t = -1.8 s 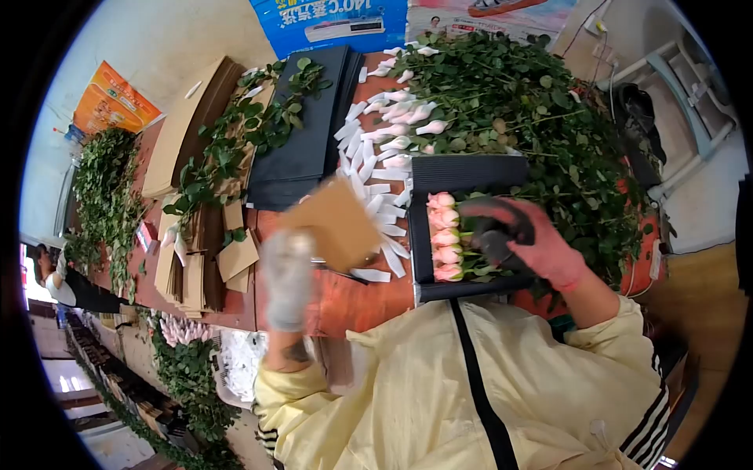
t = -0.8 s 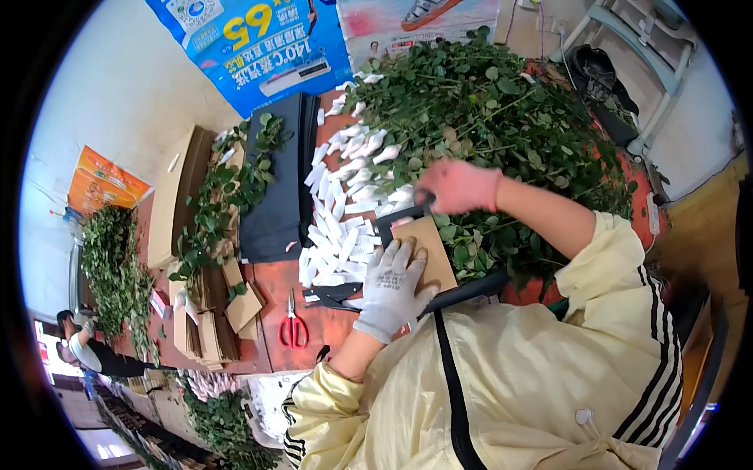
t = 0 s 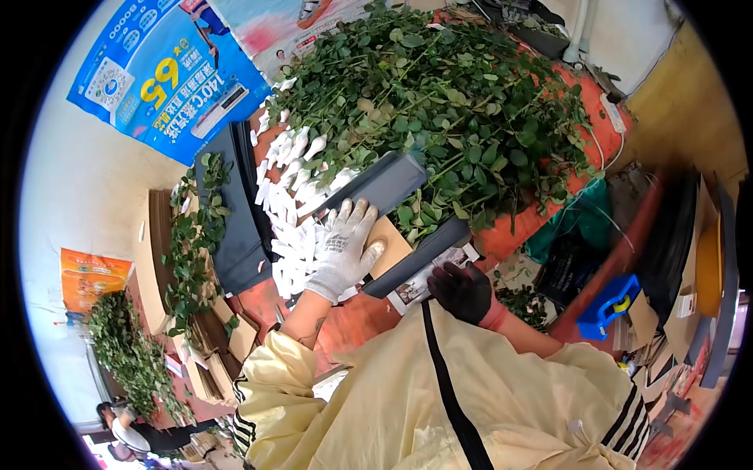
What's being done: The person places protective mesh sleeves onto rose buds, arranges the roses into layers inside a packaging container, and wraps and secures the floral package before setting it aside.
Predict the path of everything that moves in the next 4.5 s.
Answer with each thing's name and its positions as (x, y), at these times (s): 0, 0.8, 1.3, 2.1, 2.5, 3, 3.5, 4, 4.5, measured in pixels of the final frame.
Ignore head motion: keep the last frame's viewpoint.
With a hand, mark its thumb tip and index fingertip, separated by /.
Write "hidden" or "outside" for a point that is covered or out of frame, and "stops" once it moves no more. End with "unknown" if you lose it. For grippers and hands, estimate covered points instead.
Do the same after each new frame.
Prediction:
rose bouquet in black corrugated wrap: (391, 226) (384, 218) (383, 215) (384, 213) (374, 214) (373, 220) (376, 216) stops
black plier stapler: (302, 301) (302, 301) (302, 301) (302, 301) (302, 301) (304, 299) (290, 294) (314, 283) (332, 257)
left hand: (379, 245)/(370, 208) (364, 226)/(357, 223) (363, 233)/(352, 228) (363, 225)/(353, 218) (357, 220)/(349, 210) (333, 279)/(310, 280) (307, 304)/(270, 300) (322, 308)/(303, 284) (337, 281)/(330, 252)
right hand: (467, 261)/(447, 259) (436, 240)/(415, 219) (407, 204)/(393, 187) (390, 213)/(376, 192) (372, 224)/(365, 205) (366, 225)/(364, 206) (363, 226)/(354, 198) stops

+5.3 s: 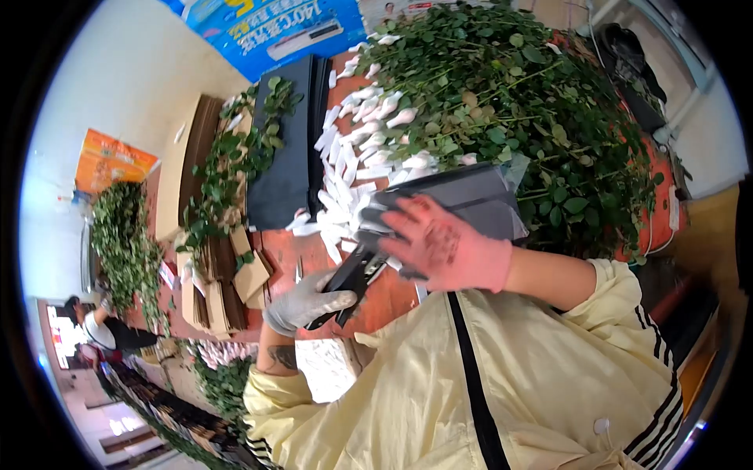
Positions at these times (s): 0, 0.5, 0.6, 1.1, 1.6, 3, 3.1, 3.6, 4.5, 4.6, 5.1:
rose bouquet in black corrugated wrap: (453, 217) (426, 225) (433, 222) (451, 225) (447, 223) (445, 221) (444, 220) (454, 219) (464, 210) stops
black plier stapler: (351, 280) (292, 249) (288, 240) (328, 194) (326, 205) (336, 287) (337, 291) (351, 275) (602, 154) (598, 151) (542, 183)
left hand: (355, 296)/(363, 286) (298, 254)/(274, 222) (306, 238)/(281, 218) (358, 200)/(339, 181) (342, 201)/(325, 188) (339, 277)/(335, 255) (337, 276)/(339, 261) (334, 277)/(334, 253) (472, 213)/(458, 204) (472, 211)/(457, 205) (468, 206)/(454, 204)
right hand: (415, 254)/(392, 223) (398, 252)/(386, 203) (430, 232)/(414, 192) (449, 213)/(439, 184) (445, 211)/(436, 181) (433, 205)/(427, 181) (432, 205)/(426, 180) (432, 213)/(434, 192) (597, 202)/(563, 163) (597, 200)/(564, 166) (569, 207)/(560, 188)

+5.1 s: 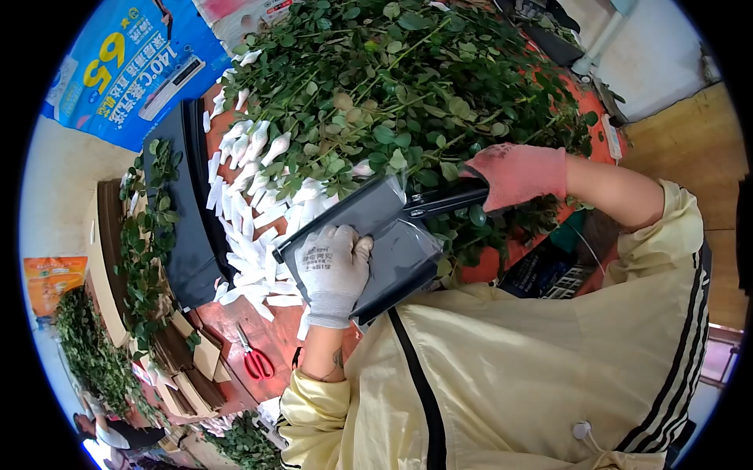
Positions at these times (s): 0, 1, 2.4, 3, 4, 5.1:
rose bouquet in black corrugated wrap: (360, 247) (362, 251) (363, 251) (363, 251) (363, 251) (356, 262)
black plier stapler: (445, 197) (427, 206) hidden hidden (291, 331) (291, 331)
left hand: (367, 240)/(352, 242) (367, 240)/(352, 242) (472, 324)/(467, 272) (426, 368)/(451, 348) (381, 417)/(397, 392) (377, 293)/(348, 259)
right hand: (490, 204)/(474, 180) (477, 206)/(467, 189) (585, 252)/(583, 240) (577, 367)/(573, 361) (544, 374)/(545, 368) (342, 224)/(328, 199)

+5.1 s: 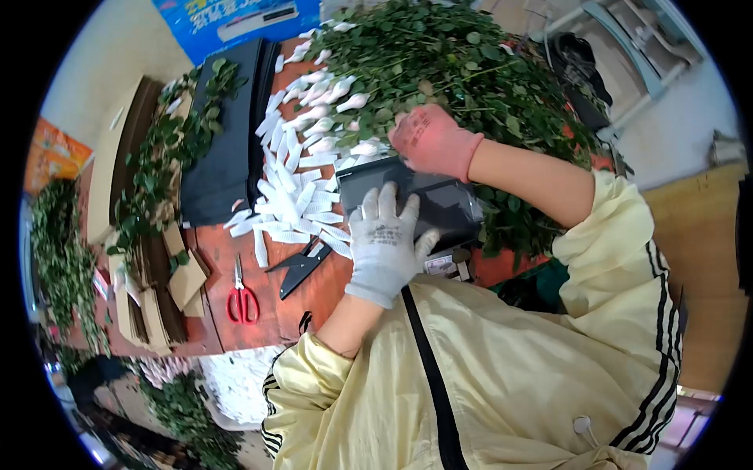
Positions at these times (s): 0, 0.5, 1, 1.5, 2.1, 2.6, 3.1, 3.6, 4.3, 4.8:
rose bouquet in black corrugated wrap: (409, 208) (438, 212) (438, 212) (438, 212) (438, 212) (438, 212) (405, 212) (393, 213) (400, 204) (427, 195)
strip of clear tape: hidden hidden (556, 374) (528, 391) (520, 330) (491, 218) (472, 185) (463, 187) (491, 196) (525, 192)
left hand: (429, 233)/(412, 196) (508, 333)/(512, 292) (541, 366)/(548, 361) (543, 378)/(535, 380) (537, 371)/(531, 365) (492, 148)/(481, 148) (460, 136)/(447, 140) (448, 148)/(437, 155) (362, 230)/(371, 218) (412, 235)/(388, 216)
right hand: (414, 167)/(410, 144) (539, 350)/(554, 336) (560, 372)/(554, 368) (502, 409)/(503, 409) (493, 417)/(502, 412) (502, 285)/(505, 273) (502, 216)/(499, 214) (499, 217)/(496, 216) (513, 212)/(507, 215) (540, 201)/(539, 211)

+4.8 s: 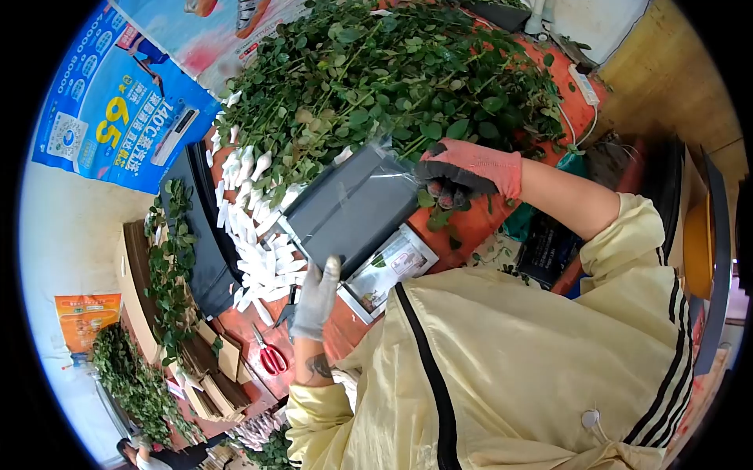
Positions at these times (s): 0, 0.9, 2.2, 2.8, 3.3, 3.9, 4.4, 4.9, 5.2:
rose bouquet in black corrugated wrap: (351, 209) (350, 213) (341, 217) (341, 218) (343, 222) (338, 222) (335, 232) (331, 226) (354, 208)
strip of clear tape: (398, 172) (407, 183) (409, 194) (420, 204) (428, 225) (410, 223) hidden hidden hidden
left hand: (329, 264)/(315, 252) (452, 230)/(447, 229) (410, 210)/(410, 186) (406, 203)/(398, 201) (407, 203)/(398, 201) (403, 205)/(398, 207) (381, 270)/(362, 239) (288, 308)/(296, 292) (286, 243)/(318, 225)
right hand: (421, 170)/(429, 179) (426, 184)/(429, 191) (419, 202)/(418, 212) (432, 217)/(435, 223) (454, 247)/(455, 239) (422, 226)/(420, 220) (332, 291)/(310, 274) (322, 267)/(319, 262) (320, 296)/(297, 283)

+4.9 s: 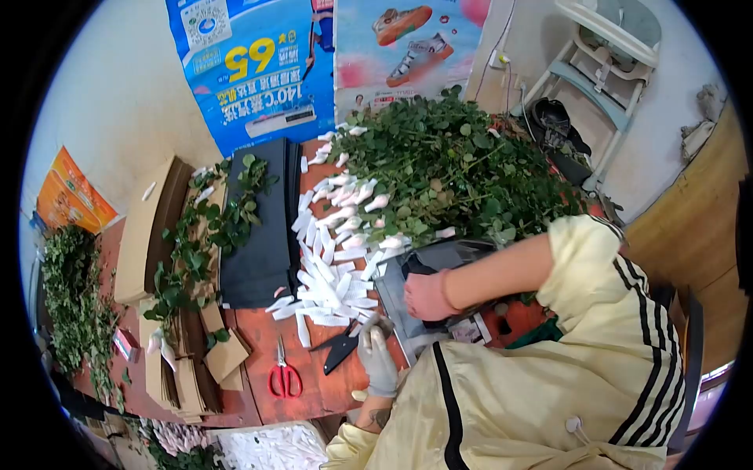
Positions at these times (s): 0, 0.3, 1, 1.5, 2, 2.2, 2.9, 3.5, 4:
rose bouquet in black corrugated wrap: (441, 278) (478, 269) (627, 190) (687, 165) (686, 289) hidden outside stops
left hand: (386, 330)/(392, 320) (398, 275)/(429, 273) (593, 214)/(596, 177) (723, 176)/(703, 93) unknown
right hand: (425, 308)/(421, 303) (465, 319)/(451, 302) (670, 197)/(666, 178) (656, 121)/(657, 117) (638, 205)/(576, 115) unknown

